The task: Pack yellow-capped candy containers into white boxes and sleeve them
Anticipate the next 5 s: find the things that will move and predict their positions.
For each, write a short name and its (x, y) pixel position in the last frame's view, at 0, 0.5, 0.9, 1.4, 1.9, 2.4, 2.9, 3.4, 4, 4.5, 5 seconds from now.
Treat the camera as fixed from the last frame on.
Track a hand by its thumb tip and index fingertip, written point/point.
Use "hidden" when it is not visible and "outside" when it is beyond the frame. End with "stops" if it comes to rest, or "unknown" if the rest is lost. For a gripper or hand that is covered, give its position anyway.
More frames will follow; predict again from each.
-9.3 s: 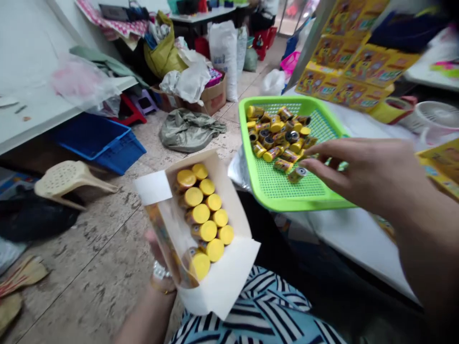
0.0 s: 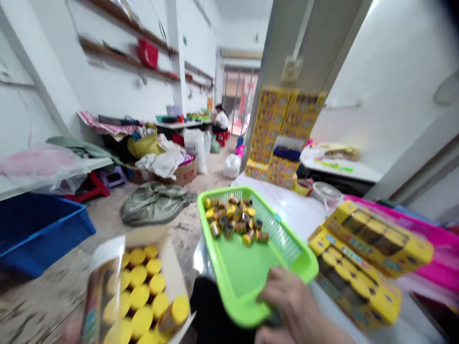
green plastic basket: (255, 250) (256, 275) stops
yellow-capped candy container: (263, 237) (270, 250) (259, 259) (192, 338) (184, 332) (189, 338) (184, 339) (174, 339) outside (176, 333) (181, 331)
yellow-capped candy container: hidden hidden (240, 267) (240, 267) (250, 254) (201, 298) (179, 314) (168, 316) (176, 325) (170, 312) (174, 312)
yellow-capped candy container: hidden hidden hidden hidden hidden hidden hidden (252, 259) (182, 291) (174, 287) (175, 287)
yellow-capped candy container: hidden hidden hidden hidden hidden hidden hidden (228, 274) (228, 274) (228, 274) (241, 288)
right hand: (256, 325)/(263, 302) (273, 263)/(270, 259) (262, 271)/(247, 250) outside/(197, 321) (261, 265)/(252, 265) (203, 295)/(203, 287) (226, 260)/(226, 258) (247, 269)/(239, 258) (184, 298)/(198, 284) (217, 257)/(219, 257) (255, 285)/(246, 291)

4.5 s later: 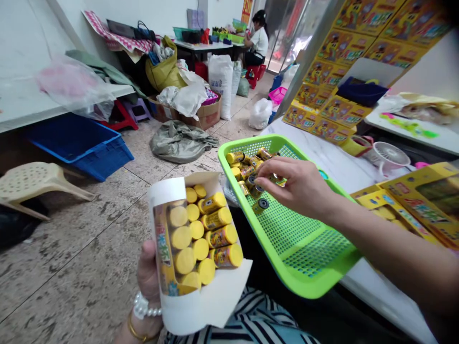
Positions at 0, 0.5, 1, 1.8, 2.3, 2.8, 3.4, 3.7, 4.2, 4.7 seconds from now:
white windowed candy box: (197, 253) (198, 251) (209, 248) (226, 243) (213, 240) (200, 238) (191, 258) (188, 255) (204, 245) (202, 249)
yellow-capped candy container: (227, 256) (230, 255) (241, 252) (257, 248) (246, 247) (235, 246) (227, 257) (224, 259) (232, 253) (239, 247)
yellow-capped candy container: (222, 236) (225, 235) (235, 232) (250, 226) (239, 226) (228, 225) (220, 238) (217, 241) (225, 234) (232, 229)
yellow-capped candy container: (217, 219) (224, 220) (233, 215) (247, 208) (234, 209) (220, 210) (212, 224) (205, 231) (219, 214) (225, 215)
yellow-capped candy container: (212, 203) (215, 203) (224, 198) (238, 191) (226, 190) (214, 190) (207, 203) (204, 206) (216, 199) (216, 199)
yellow-capped candy container: (261, 205) (266, 219) (287, 239) (232, 175) (220, 173) (206, 172) (201, 186) (199, 189) (212, 183) (211, 183)
yellow-capped candy container: hidden hidden hidden hidden (277, 186) (278, 177) (216, 276) (214, 280) (227, 264) (226, 266)
yellow-capped candy container: hidden hidden hidden hidden hidden hidden hidden (285, 186) (227, 230) (219, 242)
left hand: (154, 240)/(176, 227) (153, 241)/(176, 213) unknown
right hand: (255, 188)/(256, 189) (283, 220)/(271, 222) (292, 239)/(288, 236) (262, 172)/(263, 159) (278, 189)/(269, 178) (298, 200)/(282, 168) (256, 255)/(260, 255) (280, 193)/(283, 190) (238, 234)/(228, 220) (271, 181)/(273, 175)

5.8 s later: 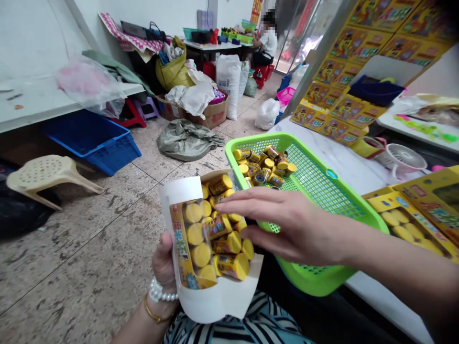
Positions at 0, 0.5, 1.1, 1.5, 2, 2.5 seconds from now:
white windowed candy box: (209, 247) (211, 245) (216, 249) (202, 242) (213, 234) (202, 236)
yellow-capped candy container: (245, 248) (245, 250) (240, 248) (237, 247) (247, 240) (235, 241)
yellow-capped candy container: (235, 228) (240, 230) (235, 229) (232, 228) (242, 221) (230, 223)
yellow-capped candy container: (226, 212) (233, 214) (228, 213) (225, 213) (235, 207) (224, 208)
yellow-capped candy container: (221, 183) (223, 184) (217, 185) (214, 186) (223, 181) (211, 183)
yellow-capped candy container: (232, 266) (231, 264) (239, 268) (223, 262) (233, 254) (222, 255)
yellow-capped candy container: (227, 244) (226, 243) (221, 242) (218, 241) (228, 233) (217, 235)
yellow-capped candy container: (217, 226) (218, 227) (227, 227) (213, 223) (223, 216) (212, 218)
yellow-capped candy container: hidden hidden hidden (273, 199) (267, 205) (267, 219)
left hand: (171, 232)/(188, 223) (172, 228)/(188, 225) (177, 237)/(194, 221) (164, 233)/(179, 220) (178, 226)/(195, 217) (169, 227)/(184, 215)
right hand: (247, 224)/(225, 213) (264, 192)/(269, 192) (213, 243)/(227, 224) (273, 196)/(275, 190) (273, 211)/(266, 200) (272, 222)/(267, 219)

